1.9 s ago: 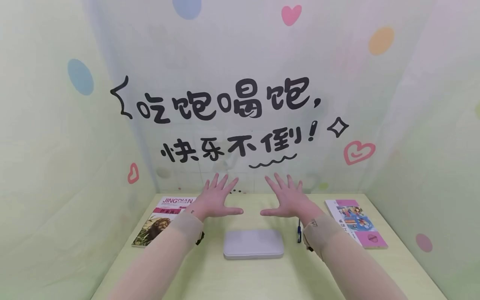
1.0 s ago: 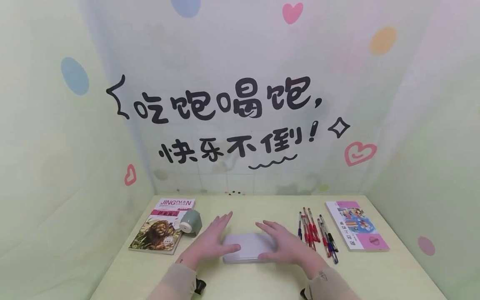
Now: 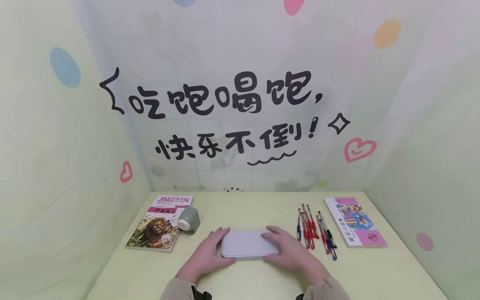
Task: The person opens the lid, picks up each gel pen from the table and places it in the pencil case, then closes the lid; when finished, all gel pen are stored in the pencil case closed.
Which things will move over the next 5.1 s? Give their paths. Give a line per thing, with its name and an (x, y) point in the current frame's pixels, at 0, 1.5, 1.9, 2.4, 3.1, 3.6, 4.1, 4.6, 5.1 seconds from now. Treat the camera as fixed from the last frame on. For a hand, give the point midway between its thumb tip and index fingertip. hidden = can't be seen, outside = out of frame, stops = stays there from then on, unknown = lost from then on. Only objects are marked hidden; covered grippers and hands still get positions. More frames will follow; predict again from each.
right hand: (263, 248) (274, 220) (271, 210) (270, 209) (293, 217) (330, 232) (336, 243) (336, 244) (327, 233)

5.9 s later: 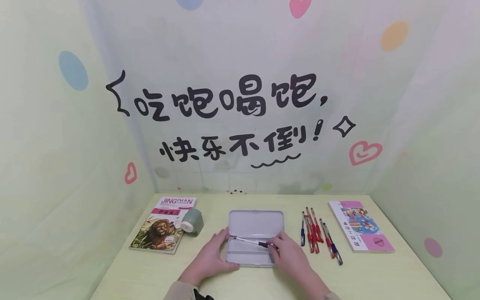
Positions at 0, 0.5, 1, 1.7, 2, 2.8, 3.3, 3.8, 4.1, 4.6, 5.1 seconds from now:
blue gel pen: (333, 244) (333, 244) (333, 244) (333, 244) (333, 244) (332, 243) (333, 243) (324, 235) (300, 228) (268, 236) (256, 245)
right hand: (269, 249) (266, 252) (266, 251) (307, 236) (332, 241) (338, 252) (339, 252) (328, 240) (307, 236) (276, 241) (264, 249)

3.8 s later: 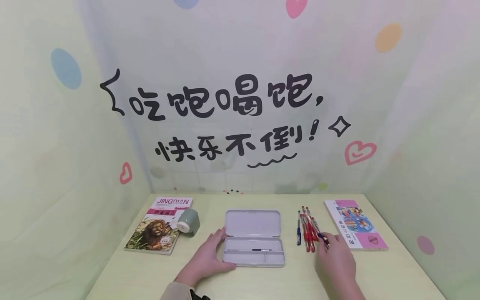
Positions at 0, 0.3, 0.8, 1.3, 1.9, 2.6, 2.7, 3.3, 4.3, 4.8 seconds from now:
blue gel pen: (319, 234) (296, 227) (265, 235) (253, 245) (251, 248) (250, 243) stops
right hand: (324, 238) (304, 235) (273, 241) (260, 248) (259, 249) (264, 246) (269, 242) (316, 235) (330, 247) (331, 248)

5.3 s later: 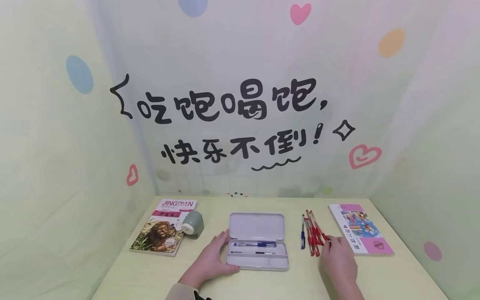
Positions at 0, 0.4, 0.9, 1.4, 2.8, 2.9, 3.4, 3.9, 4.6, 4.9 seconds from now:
red gel pen: (323, 235) (284, 230) (256, 242) (252, 249) stops
right hand: (330, 241) (294, 237) (268, 248) (262, 253) (292, 236) (301, 235) (325, 242) stops

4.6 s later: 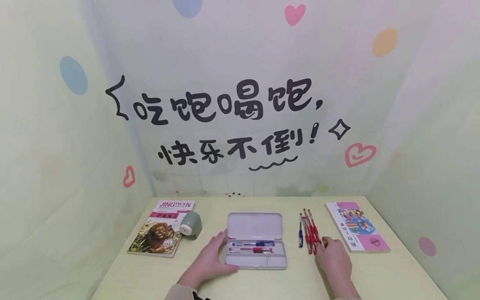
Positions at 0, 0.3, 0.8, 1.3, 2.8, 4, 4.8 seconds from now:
red gel pen: (315, 228) (315, 228) (314, 229) (312, 222) (252, 247) stops
right hand: (324, 243) (322, 242) (324, 245) (324, 237) (268, 252) (309, 231) (318, 237)

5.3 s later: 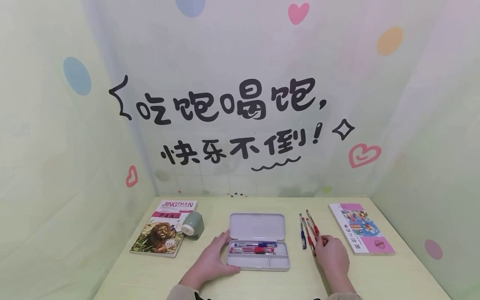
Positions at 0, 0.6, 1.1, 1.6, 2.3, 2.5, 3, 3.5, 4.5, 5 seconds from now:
red gel pen: (313, 234) (307, 218) (276, 226) (257, 242) stops
right hand: (323, 240) (318, 231) (291, 234) (276, 244) (272, 247) (272, 246) (284, 237) (313, 237) (324, 247) (327, 246)

